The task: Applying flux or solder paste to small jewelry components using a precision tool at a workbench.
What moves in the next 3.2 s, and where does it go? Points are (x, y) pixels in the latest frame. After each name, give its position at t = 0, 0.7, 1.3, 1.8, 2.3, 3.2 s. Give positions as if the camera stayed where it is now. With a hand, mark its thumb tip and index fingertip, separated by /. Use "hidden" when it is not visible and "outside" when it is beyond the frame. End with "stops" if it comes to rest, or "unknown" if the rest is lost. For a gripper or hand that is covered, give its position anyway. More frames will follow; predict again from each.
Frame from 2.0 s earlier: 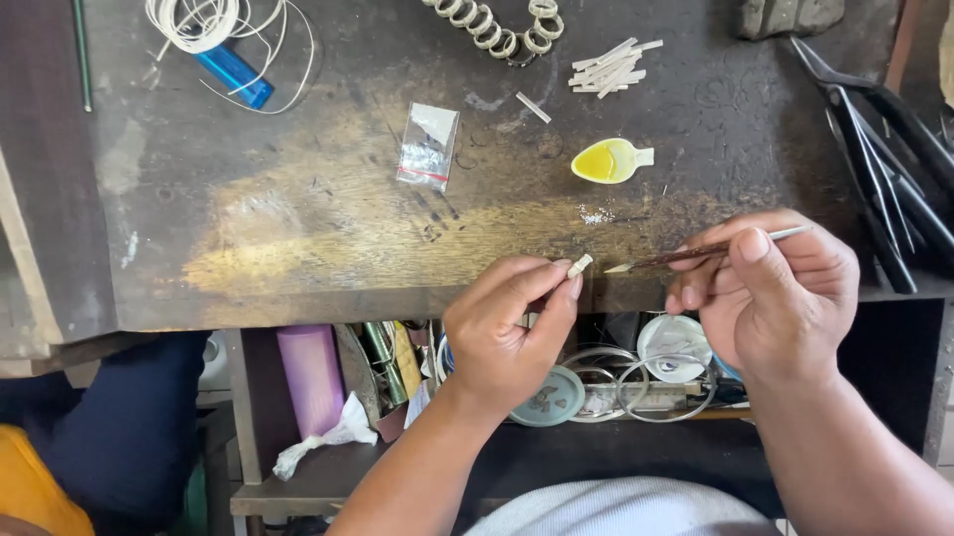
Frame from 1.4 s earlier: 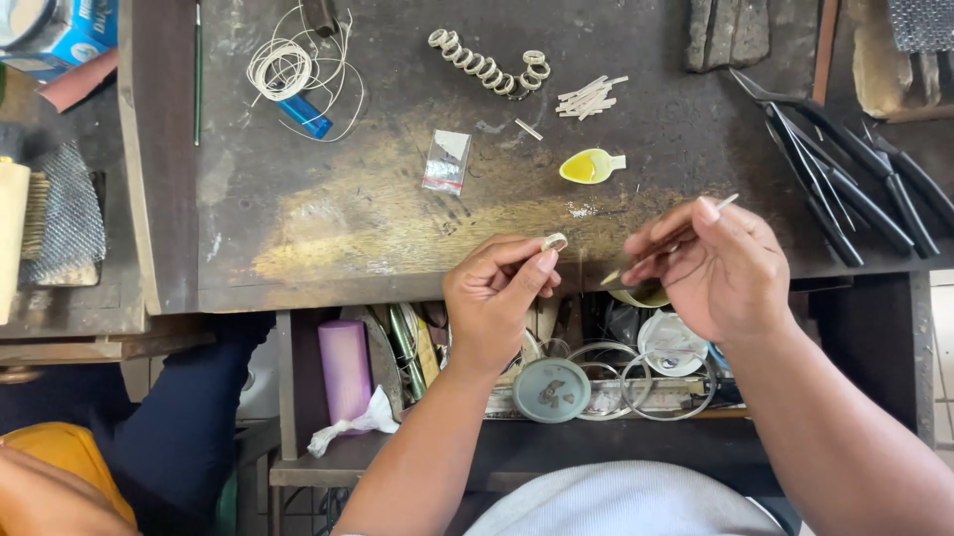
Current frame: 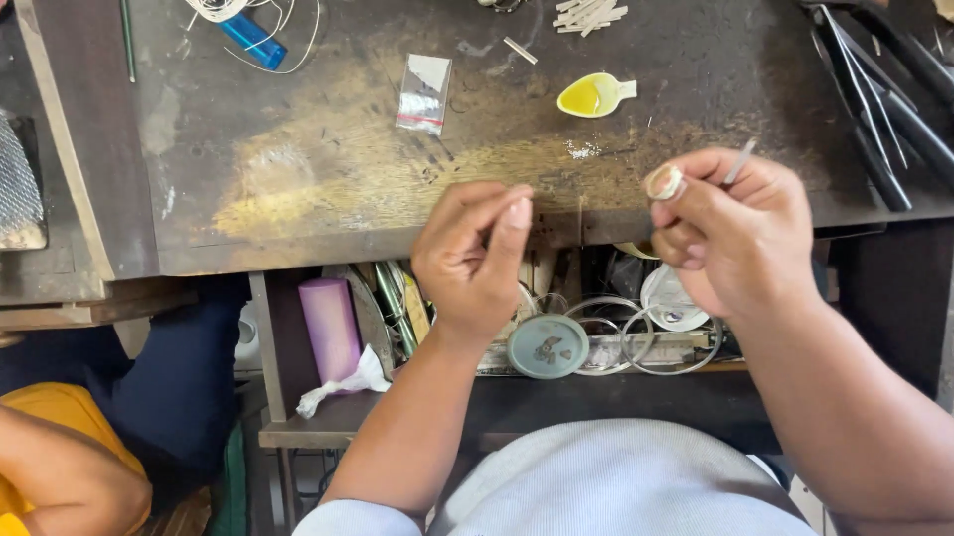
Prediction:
small silver ring: (663, 183) (667, 166) (707, 177) (919, 320) (844, 224) (706, 47)
thin brown brush with silver end: (732, 173) (739, 158) (799, 167) hidden hidden (796, 15)
wooden workbench drawer: (596, 372) (596, 372) (592, 378) (589, 373) (571, 352) (581, 289)
left hand: (523, 207)/(529, 196) (396, 233)/(419, 301) (533, 462)/(476, 430) (531, 466)/(472, 432) (529, 427)/(470, 399) (530, 327)/(466, 310)
right hand: (658, 182)/(656, 188) (664, 161)/(662, 175) (701, 176)/(705, 193) (901, 310)/(911, 299) unknown

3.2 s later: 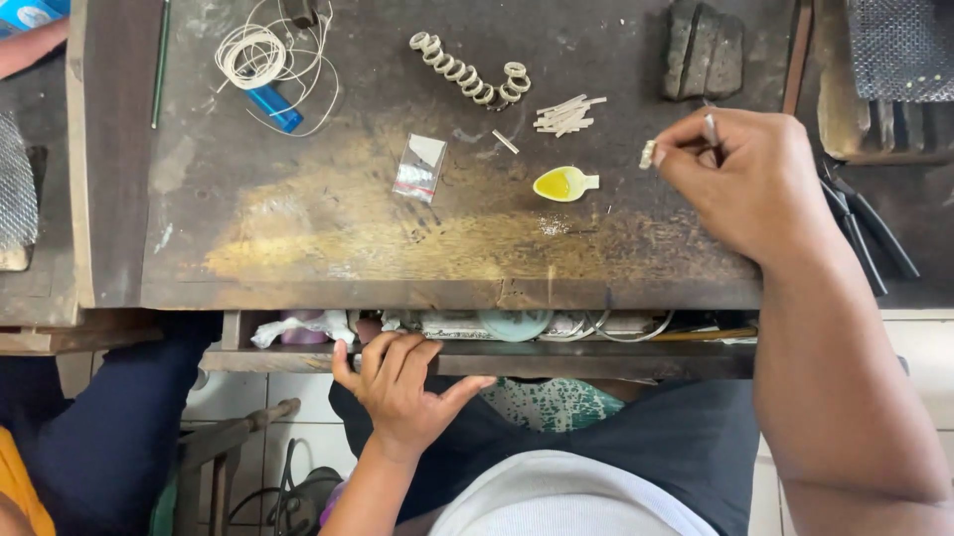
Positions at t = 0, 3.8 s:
small silver ring: (648, 153) (633, 131)
thin brown brush with silver end: (713, 138) (668, 145)
left hand: (495, 377)/(437, 357) (575, 481)/(562, 473)
right hand: (664, 153)/(654, 161) (650, 128)/(647, 127)

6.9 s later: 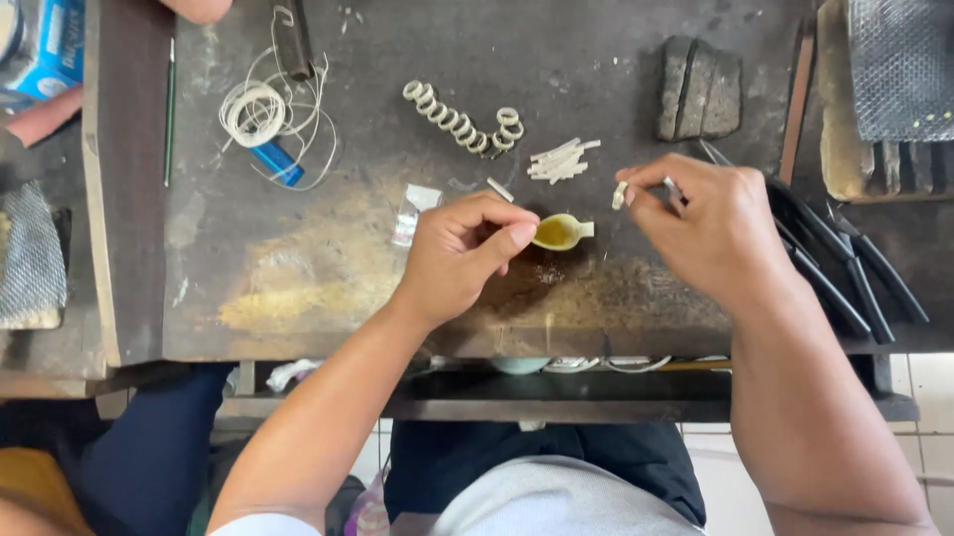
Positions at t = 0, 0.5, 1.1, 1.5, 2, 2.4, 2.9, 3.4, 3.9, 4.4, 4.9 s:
small silver ring: (620, 195) (560, 251) (537, 265) (523, 242) (526, 244) (531, 243) (532, 244) (531, 244) (529, 249) stops
thin brown brush with silver end: (674, 189) (622, 246) (598, 266) (661, 215) (639, 190) (626, 194) (624, 195) (628, 193) (622, 205) (602, 217) (598, 219)
left hand: (526, 232)/(534, 240) (528, 247)/(537, 226) (534, 264)/(541, 237) (521, 238)/(530, 221) (523, 242)/(530, 228) (527, 245)/(531, 231) (528, 244)/(532, 231) stops
right hand: (636, 196)/(621, 194) (566, 240)/(555, 235) (552, 255)/(542, 243) (690, 163)/(640, 170) (624, 194)/(614, 189) (611, 194)/(609, 197) (610, 197)/(606, 199) (614, 192)/(613, 195) (612, 204)/(609, 214) (591, 218)/(589, 217) (582, 222)/(580, 222)

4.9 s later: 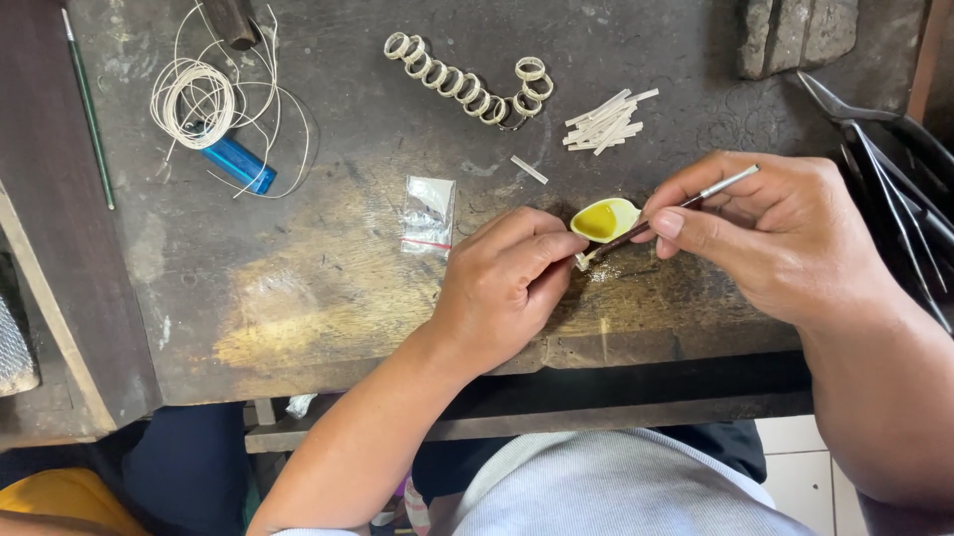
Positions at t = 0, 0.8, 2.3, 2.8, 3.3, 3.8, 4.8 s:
small silver ring: (581, 261) (582, 262) (578, 241) stops
thin brown brush with silver end: (672, 213) (684, 206) (724, 187) (685, 225) stops
right hand: (651, 220)/(645, 216) (666, 211)/(659, 203) (696, 180)/(693, 186) (656, 221)/(660, 215) stops

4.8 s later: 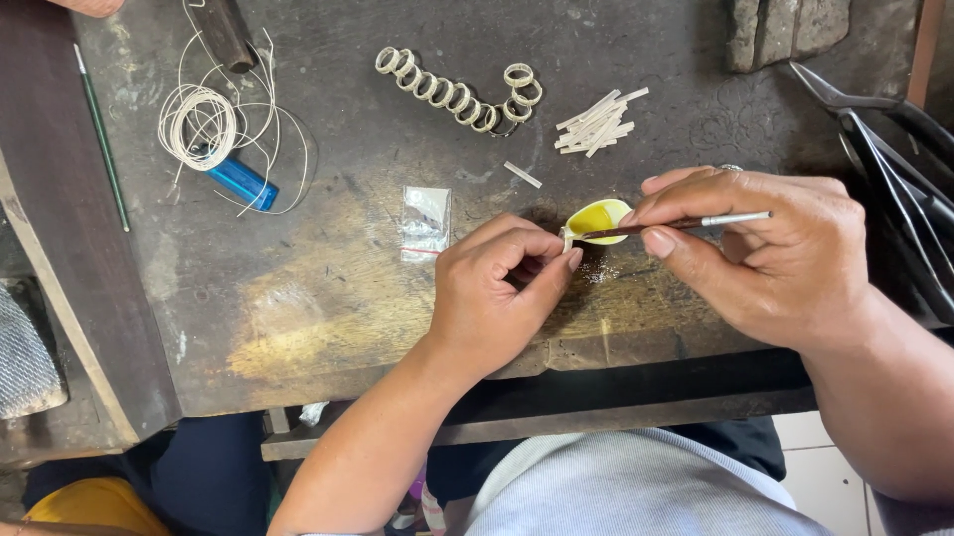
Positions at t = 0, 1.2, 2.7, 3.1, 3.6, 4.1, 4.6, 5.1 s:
small silver ring: (568, 240) (570, 250) (571, 262) (570, 263) (571, 263) (571, 273) (573, 277) (580, 276)
thin brown brush with silver end: (672, 226) (693, 180) (663, 218) (667, 215) (685, 200) (714, 176) (809, 152) (802, 367)
left hand: (574, 249)/(563, 259) (560, 251)/(563, 246) (562, 254)/(571, 244) (562, 254)/(571, 244) (564, 254)/(573, 243) (560, 265)/(573, 257) (564, 270)/(576, 260) (570, 269)/(584, 264)
right hand: (642, 223)/(645, 215) (675, 176)/(668, 188) (643, 228)/(640, 216) (647, 220)/(645, 211) (664, 206)/(663, 191) (692, 178)/(693, 173) (808, 186)/(791, 148) (830, 397)/(805, 356)

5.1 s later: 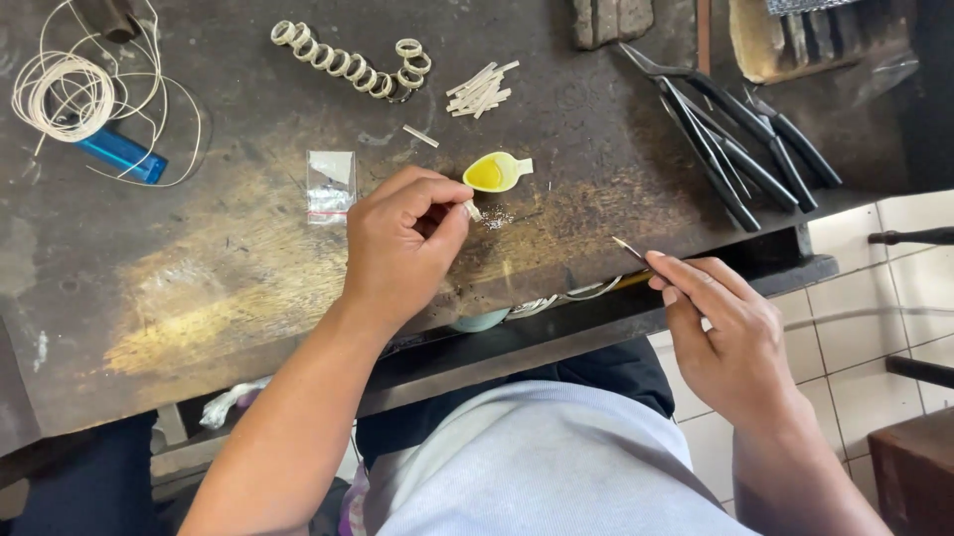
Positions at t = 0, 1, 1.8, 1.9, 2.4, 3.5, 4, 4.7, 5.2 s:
small silver ring: (473, 210) (461, 325) (472, 227) (469, 237) (459, 233) (452, 220) stops
thin brown brush with silver end: (653, 266) (653, 254) (647, 223) (640, 217) (699, 205) (562, 131) (560, 129) (562, 131) (587, 177)
left hand: (464, 205)/(474, 197) (447, 315)/(457, 317) (462, 222)/(476, 219) (460, 227)/(473, 223) (452, 227)/(460, 220) (444, 213)/(450, 203) (444, 214)/(451, 206) stops
right hand: (675, 287)/(653, 257) (685, 272)/(652, 259) (627, 267)/(629, 229) (612, 262)/(619, 221) (668, 270)/(683, 186) (558, 127)/(555, 126) (551, 118)/(555, 124) (554, 118)/(556, 125) (584, 166)/(587, 168)

